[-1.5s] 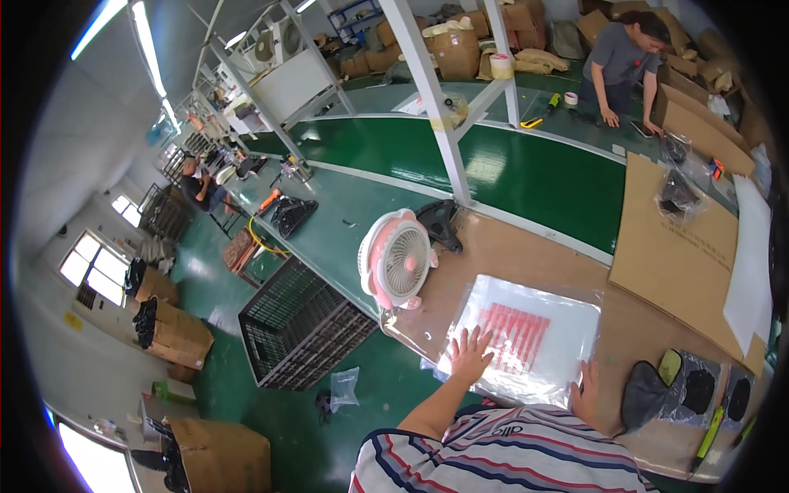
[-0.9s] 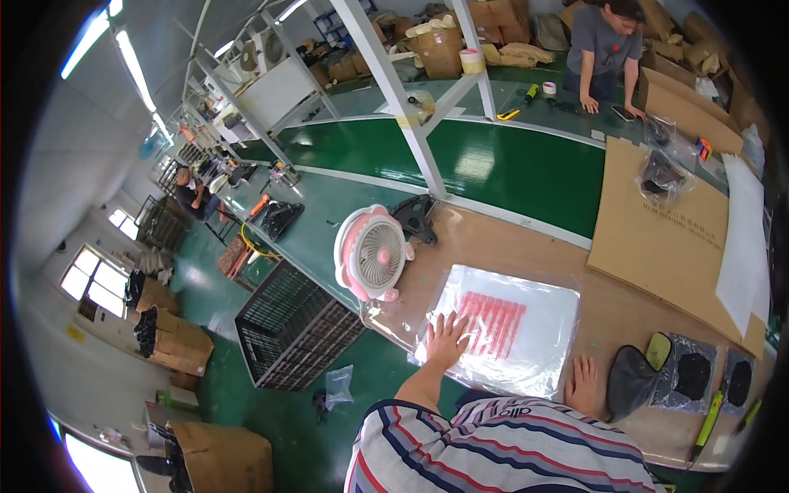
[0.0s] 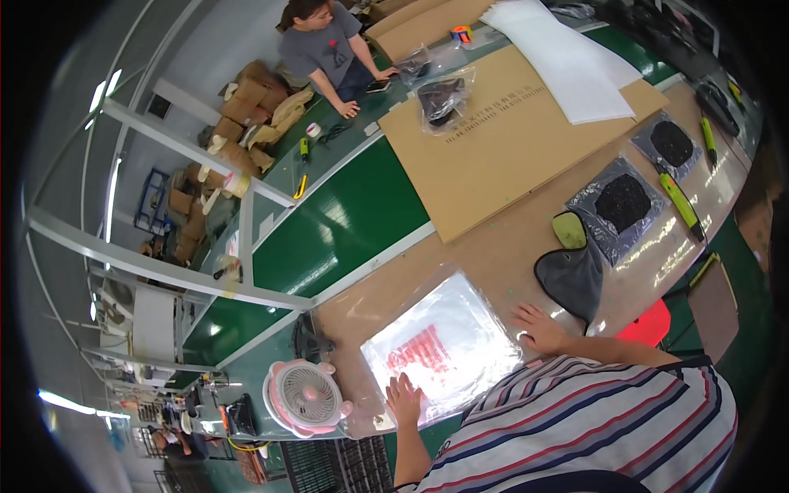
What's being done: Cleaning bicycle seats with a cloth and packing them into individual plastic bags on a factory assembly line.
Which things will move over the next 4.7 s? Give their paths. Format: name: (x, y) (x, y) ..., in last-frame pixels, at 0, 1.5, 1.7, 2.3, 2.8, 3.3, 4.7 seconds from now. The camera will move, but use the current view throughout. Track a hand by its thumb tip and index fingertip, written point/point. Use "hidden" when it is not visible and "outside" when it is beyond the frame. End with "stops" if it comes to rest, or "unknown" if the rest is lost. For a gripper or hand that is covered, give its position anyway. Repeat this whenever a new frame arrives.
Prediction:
left hand: (422, 391)/(403, 375) (427, 422)/(417, 409) (433, 421)/(425, 408) (446, 395)/(433, 381) (455, 385)/(434, 370) (454, 383)/(437, 364) (438, 366)/(421, 350)

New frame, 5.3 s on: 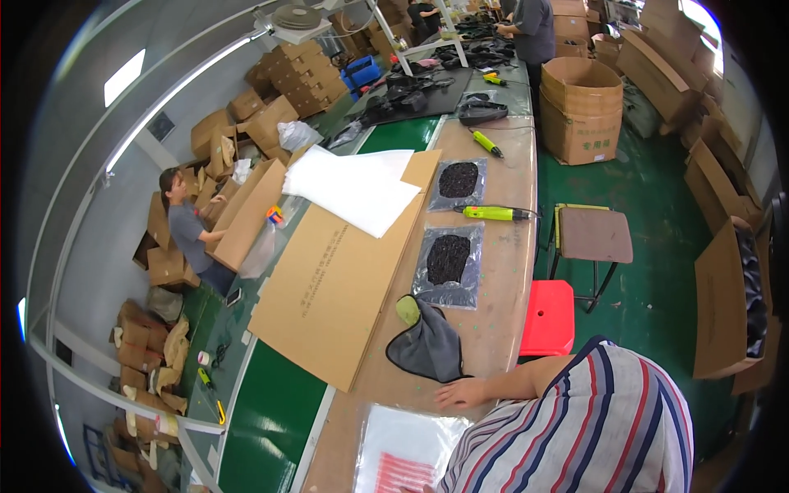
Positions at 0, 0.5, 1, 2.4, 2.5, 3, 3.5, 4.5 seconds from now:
left hand: (427, 484)/(400, 488) (433, 480)/(400, 486) (433, 476)/(392, 488) (450, 473)/(410, 479) (449, 473)/(410, 479) unknown
right hand: (456, 406)/(438, 409) (456, 406)/(438, 409) (460, 416)/(442, 402) (461, 411)/(454, 403) (461, 411)/(453, 402) (463, 415)/(449, 399) (449, 425)/(443, 418) outside

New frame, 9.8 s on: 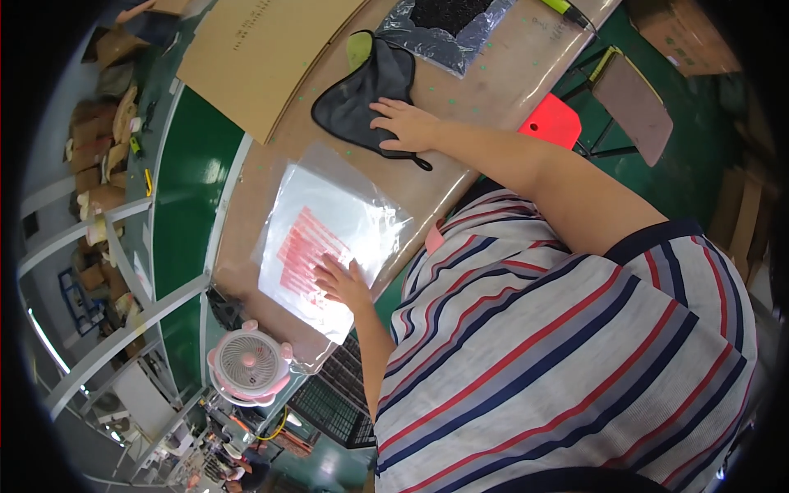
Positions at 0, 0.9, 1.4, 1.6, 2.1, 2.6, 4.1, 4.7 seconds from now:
clear plastic bag with red print: (325, 249) (335, 238) (338, 242) (337, 248) (339, 240) (330, 236) (340, 235) (319, 245)
gray and green cloth: (365, 101) (362, 103) (347, 105) stops
left hand: (352, 260)/(322, 259) (296, 262)/(278, 274) (315, 264)/(308, 277) (314, 283)/(307, 295) (316, 278)/(304, 300) (309, 269)/(300, 282) (316, 280)/(306, 284) (309, 283)/(279, 296)
right hand: (385, 142)/(373, 122) (470, 115)/(448, 90) (404, 110)/(382, 88) (408, 110)/(391, 87) (411, 106)/(393, 81) (409, 99)/(392, 78) unknown

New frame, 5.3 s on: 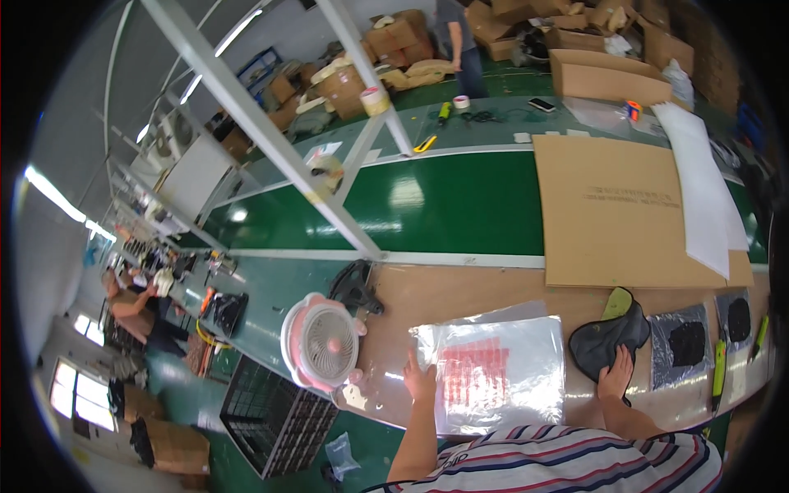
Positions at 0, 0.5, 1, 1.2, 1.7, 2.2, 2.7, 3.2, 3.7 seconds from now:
left hand: (434, 368)/(409, 349) (467, 373)/(457, 353) (468, 371)/(458, 352) (465, 369)/(454, 350) (440, 365)/(433, 346) (467, 367)/(468, 348) unknown

